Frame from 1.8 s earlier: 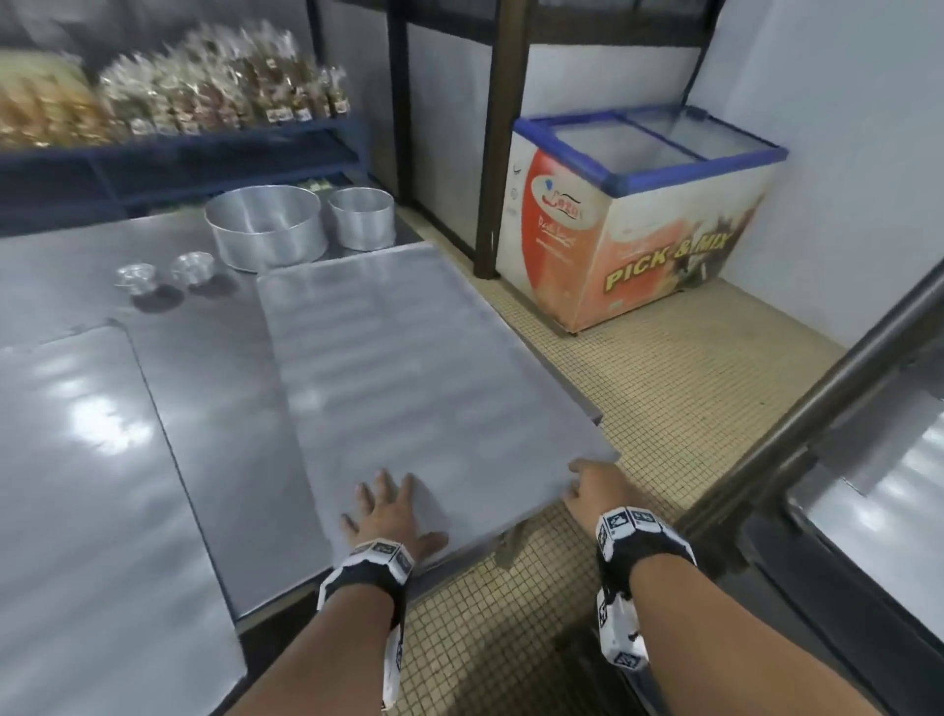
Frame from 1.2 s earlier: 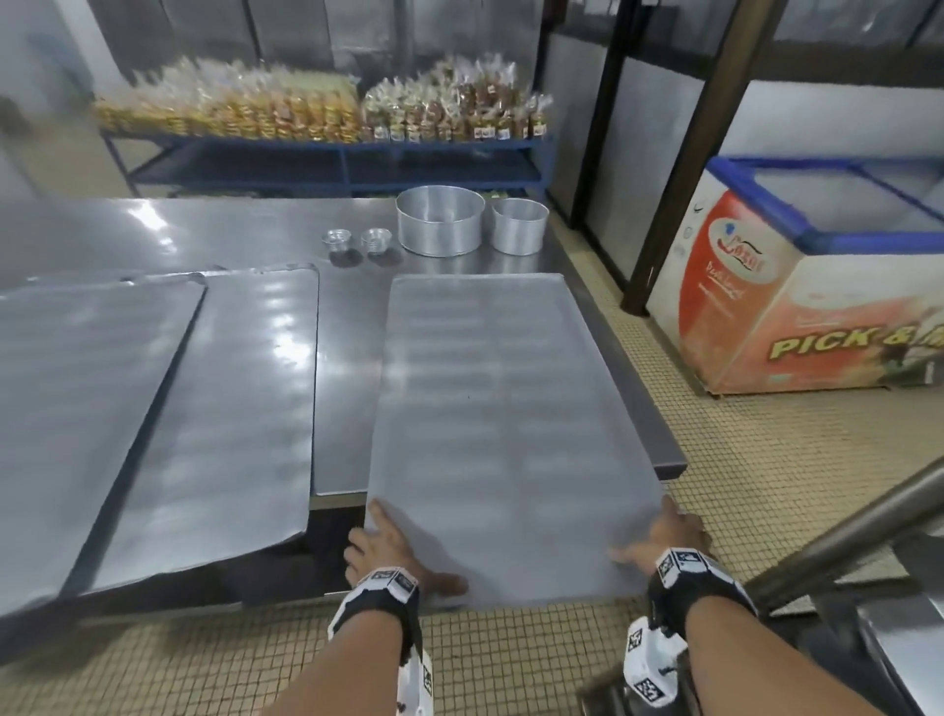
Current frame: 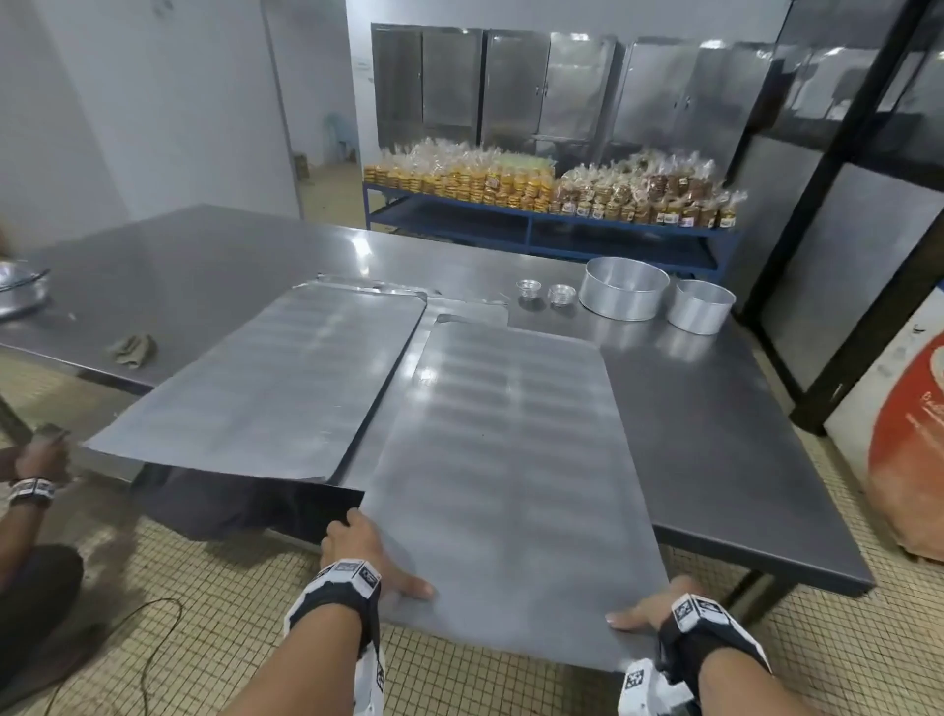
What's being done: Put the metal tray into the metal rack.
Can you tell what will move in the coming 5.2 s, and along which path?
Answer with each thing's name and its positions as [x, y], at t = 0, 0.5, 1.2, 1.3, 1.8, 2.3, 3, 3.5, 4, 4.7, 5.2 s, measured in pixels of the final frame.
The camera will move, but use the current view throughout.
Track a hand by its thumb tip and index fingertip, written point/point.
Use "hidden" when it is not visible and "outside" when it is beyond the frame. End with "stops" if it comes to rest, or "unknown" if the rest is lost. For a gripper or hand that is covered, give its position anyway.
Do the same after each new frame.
large flat metal tray: [512, 461] [380, 455] [309, 412] [307, 401] [294, 373] [268, 372] [251, 367] [254, 368] [255, 367] [249, 389] [240, 394]
left hand: [434, 586]/[359, 524] [297, 578]/[228, 526] [215, 476]/[159, 485] [217, 460]/[163, 474] [197, 426]/[157, 437] [165, 407]/[122, 410] [164, 411]/[121, 416] [155, 416]/[127, 417] [160, 418]/[122, 425] [150, 419]/[121, 429] [143, 417]/[118, 426]
right hand: [594, 629]/[650, 620] [475, 597]/[512, 578] [385, 508]/[451, 496] [378, 486]/[449, 473] [335, 449]/[388, 447] unknown

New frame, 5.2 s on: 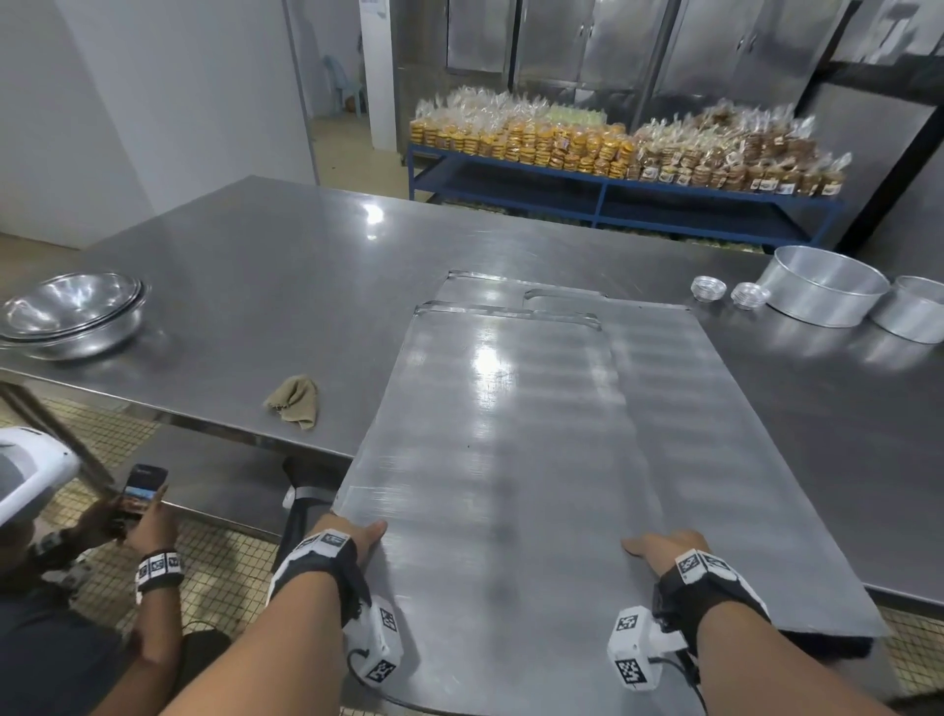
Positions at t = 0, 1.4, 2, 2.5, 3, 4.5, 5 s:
large flat metal tray: [506, 480] [800, 643] outside hidden hidden hidden hidden
left hand: [387, 521]/[339, 527] [580, 518]/[539, 518] [719, 590]/[675, 552] outside outside outside unknown
right hand: [629, 556]/[654, 558] outside outside unknown

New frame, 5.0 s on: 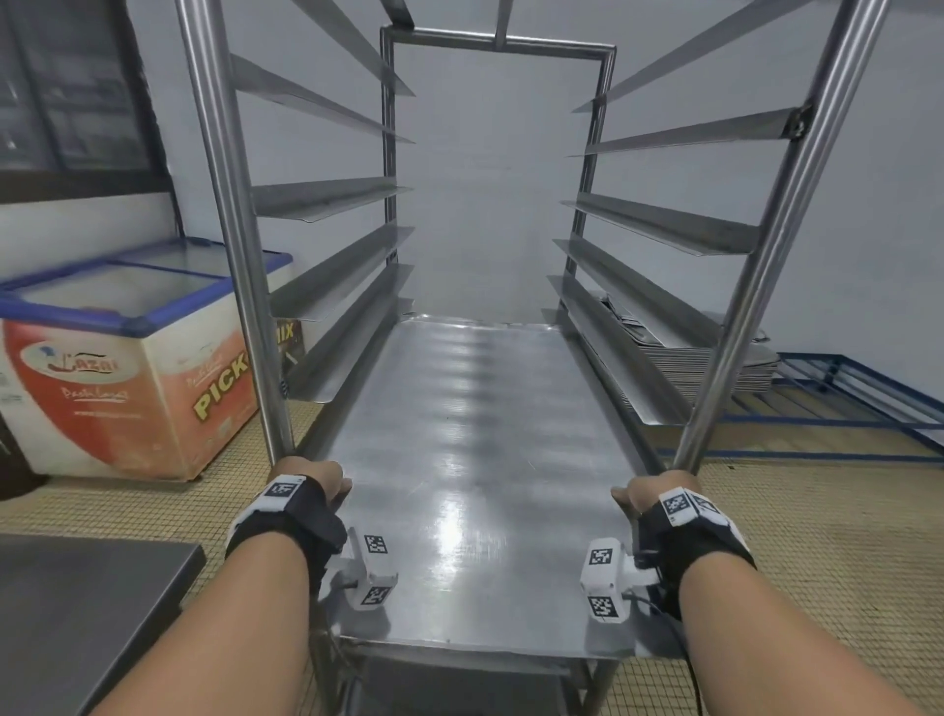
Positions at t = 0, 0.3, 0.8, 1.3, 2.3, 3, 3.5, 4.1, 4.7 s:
large flat metal tray: [478, 477] [482, 447] [481, 490] [488, 471] [505, 373] [496, 392] [431, 434] hidden hidden

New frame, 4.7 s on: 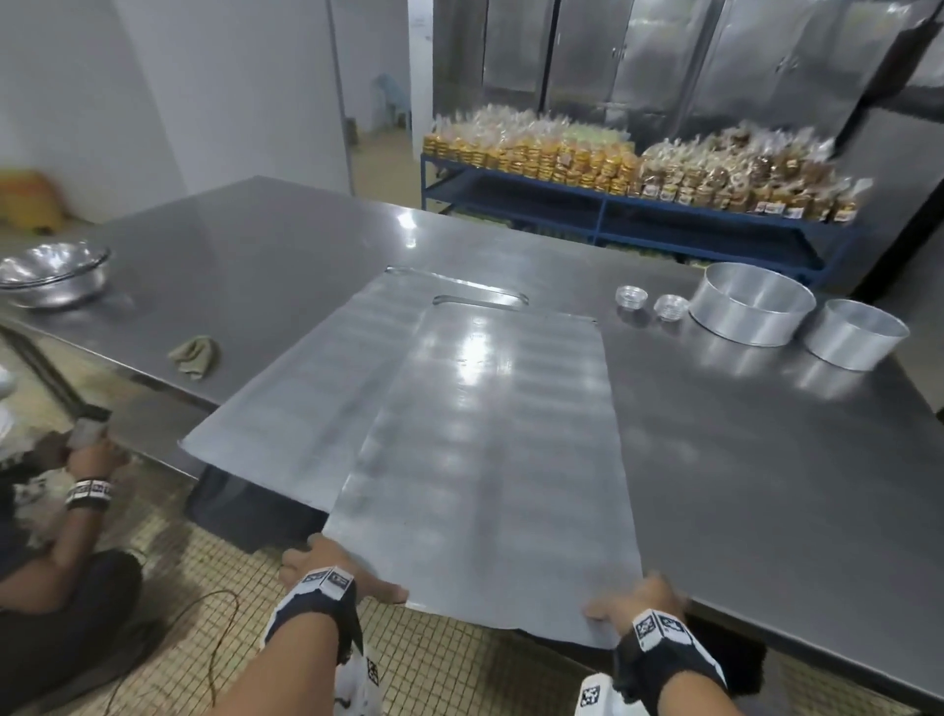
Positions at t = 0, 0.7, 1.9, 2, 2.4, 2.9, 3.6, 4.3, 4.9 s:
large flat metal tray: [501, 450] [411, 469] [336, 375] [334, 370] [319, 359] [302, 358] [263, 411] [277, 433] [310, 436]
left hand: [416, 583]/[317, 560] [280, 598]/[240, 578] [234, 461]/[205, 455] [229, 447]/[206, 446] [222, 431]/[202, 432] [223, 432]/[193, 432] [171, 481]/[149, 469] [208, 454]/[193, 465] [260, 434]/[237, 441]
right hand: [583, 620]/[628, 598] [501, 633]/[538, 622] [383, 504]/[441, 514] [381, 499]/[439, 509] [355, 487]/[413, 504] [362, 505]/[385, 511] [329, 568]/[372, 582] [366, 536]/[387, 560] [392, 492]/[423, 517]

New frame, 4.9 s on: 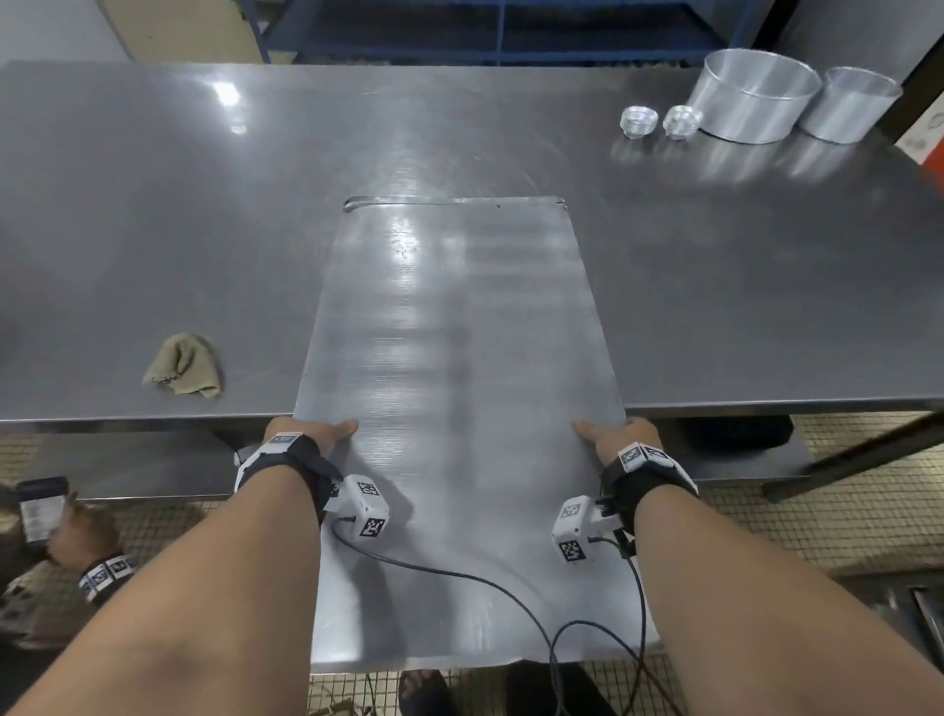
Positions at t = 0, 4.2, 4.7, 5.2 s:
large flat metal tray: [465, 406] outside outside hidden
left hand: [369, 427]/[324, 446] outside unknown

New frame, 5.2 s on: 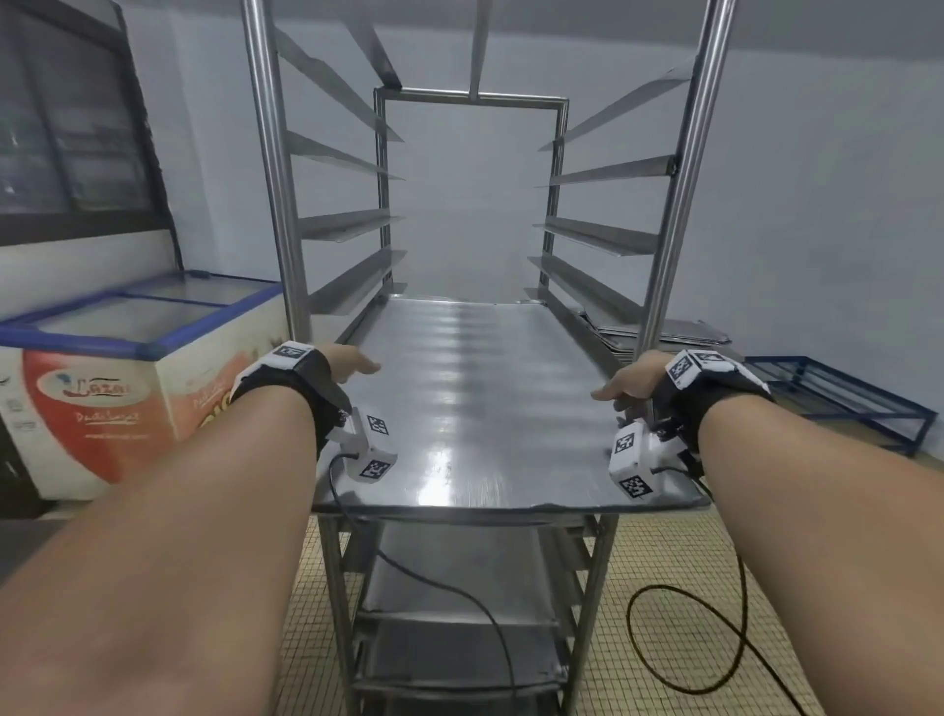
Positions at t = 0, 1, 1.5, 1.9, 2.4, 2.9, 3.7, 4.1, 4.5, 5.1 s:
large flat metal tray: [475, 396] [469, 387] [470, 355] [469, 334] [471, 325] [471, 321] [473, 303] stops
tall metal tray rack: [469, 362] [469, 362] [469, 362] [469, 362] [469, 362] [469, 362] [471, 301] [469, 300] [478, 295] [498, 282]
left hand: [374, 373]/[342, 369] [377, 498]/[408, 456] [394, 437]/[427, 397] [404, 400]/[427, 382] [409, 383]/[433, 359] [420, 382]/[433, 350] [305, 255]/[275, 253] [305, 252]/[287, 259] [338, 249]/[321, 253] [382, 241]/[365, 243]
right hand: [587, 404]/[612, 407] [566, 508]/[570, 475] [557, 444]/[553, 423] [543, 410]/[542, 395] [536, 390]/[538, 380] [534, 384]/[538, 376] [650, 272]/[669, 275] [649, 270]/[664, 275] [641, 264]/[656, 270] [633, 255]/[645, 259]

